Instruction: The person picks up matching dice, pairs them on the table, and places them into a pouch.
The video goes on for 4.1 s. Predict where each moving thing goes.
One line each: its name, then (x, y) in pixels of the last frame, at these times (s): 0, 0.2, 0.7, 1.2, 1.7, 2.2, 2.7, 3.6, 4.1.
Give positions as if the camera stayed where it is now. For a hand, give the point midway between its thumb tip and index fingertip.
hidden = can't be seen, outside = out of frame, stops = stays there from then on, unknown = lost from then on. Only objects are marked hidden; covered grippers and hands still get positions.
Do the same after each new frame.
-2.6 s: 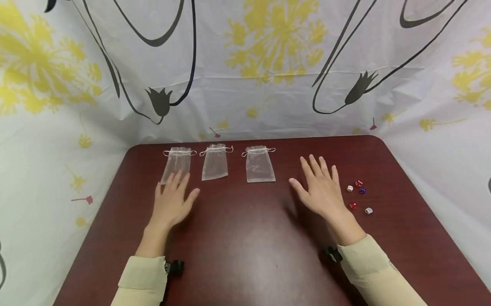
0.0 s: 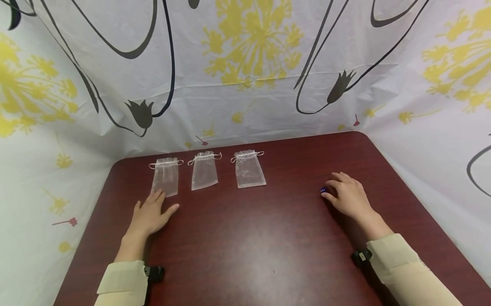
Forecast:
blue die: (323, 191) (323, 191) (323, 191) (320, 191) (303, 192) (270, 203) (253, 213) (245, 225) (245, 225)
right hand: (329, 189) (328, 189) (327, 191) (325, 191) (307, 193) (275, 204) (258, 213) (249, 226) (252, 220)

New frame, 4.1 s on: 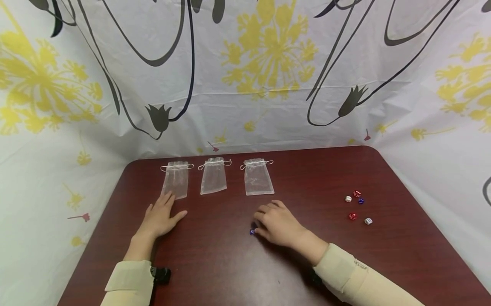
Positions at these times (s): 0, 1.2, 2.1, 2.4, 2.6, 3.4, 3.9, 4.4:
right hand: (259, 226) (299, 195) (340, 186) (346, 186) (354, 187) (368, 193) (364, 203) (366, 203)

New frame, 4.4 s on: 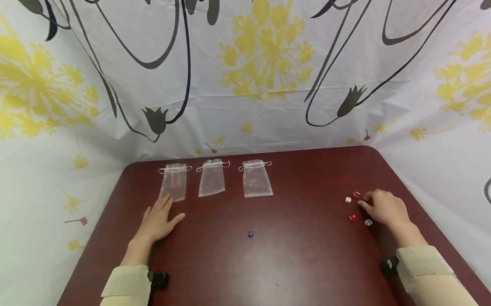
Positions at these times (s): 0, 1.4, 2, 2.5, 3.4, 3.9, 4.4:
blue die: (361, 201) (349, 194) (334, 199) (318, 203) (290, 218) (277, 225) (273, 229)
right hand: (366, 204) (352, 197) (337, 200) (321, 203) (295, 217) (282, 226) (277, 231)

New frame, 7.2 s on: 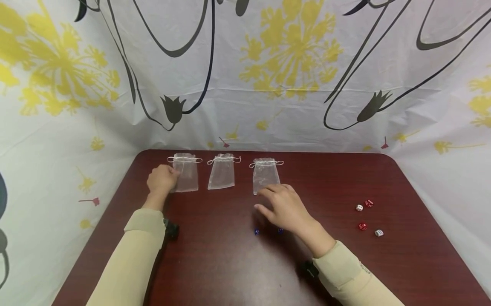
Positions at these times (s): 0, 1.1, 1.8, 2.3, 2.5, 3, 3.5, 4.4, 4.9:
sheer white drawstring pouch: (185, 173) (220, 170) (241, 180) (249, 188) (250, 190) (257, 190) (254, 195) (252, 193) (246, 190)
left hand: (181, 174) (213, 168) (233, 178) (241, 187) (242, 188) (238, 179) (246, 183) (245, 184) (238, 182)
right hand: (261, 200) (265, 188) (266, 182) (269, 175) (268, 175) (268, 177) (266, 180) (264, 182) (267, 194)

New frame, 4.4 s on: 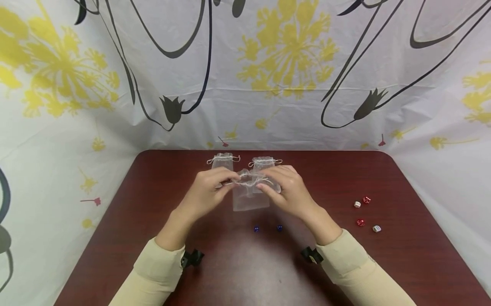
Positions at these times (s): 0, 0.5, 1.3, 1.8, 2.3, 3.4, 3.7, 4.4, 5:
blue die: (255, 229) (255, 229) (255, 229) hidden hidden (264, 197) (265, 185) (247, 179) (240, 211)
sheer white drawstring pouch: (250, 190) (244, 187) (240, 191) (239, 191) (237, 190) (237, 192) (240, 195) (246, 199) (242, 195)
left hand: (244, 182) (236, 180) (232, 181) (231, 182) (231, 181) (228, 182) (232, 185) (241, 189) (236, 189)
right hand: (262, 180) (266, 192) (258, 219) (259, 230) (258, 232) (266, 199) (267, 187) (250, 182) (266, 184)

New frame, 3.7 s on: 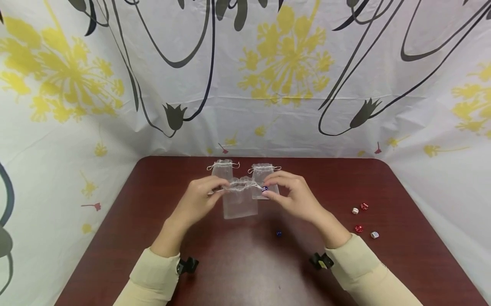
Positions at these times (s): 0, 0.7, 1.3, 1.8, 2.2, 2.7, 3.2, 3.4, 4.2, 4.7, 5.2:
blue die: (265, 189) (248, 183) (240, 214) (240, 214) (240, 214) (239, 214) (239, 214) (238, 214) (243, 215) (247, 219) (242, 218)
blue die: (278, 234) (278, 234) (278, 234) (278, 234) (278, 234) (279, 233) (279, 233) (281, 228) (275, 193) (257, 187) (253, 217)
sheer white drawstring pouch: (240, 199) (246, 202) (242, 199) (241, 199) (240, 199) (240, 199) (239, 199) (239, 198) (243, 200) (248, 205) (247, 203)
left hand: (233, 189) (241, 193) (236, 193) (235, 193) (234, 192) (234, 193) (234, 193) (234, 193) (238, 194) (245, 197) (245, 195)
right hand: (267, 191) (250, 185) (266, 188) (278, 208) (280, 224) (281, 234) (283, 235) (284, 230) (277, 194) (260, 188) (261, 187)

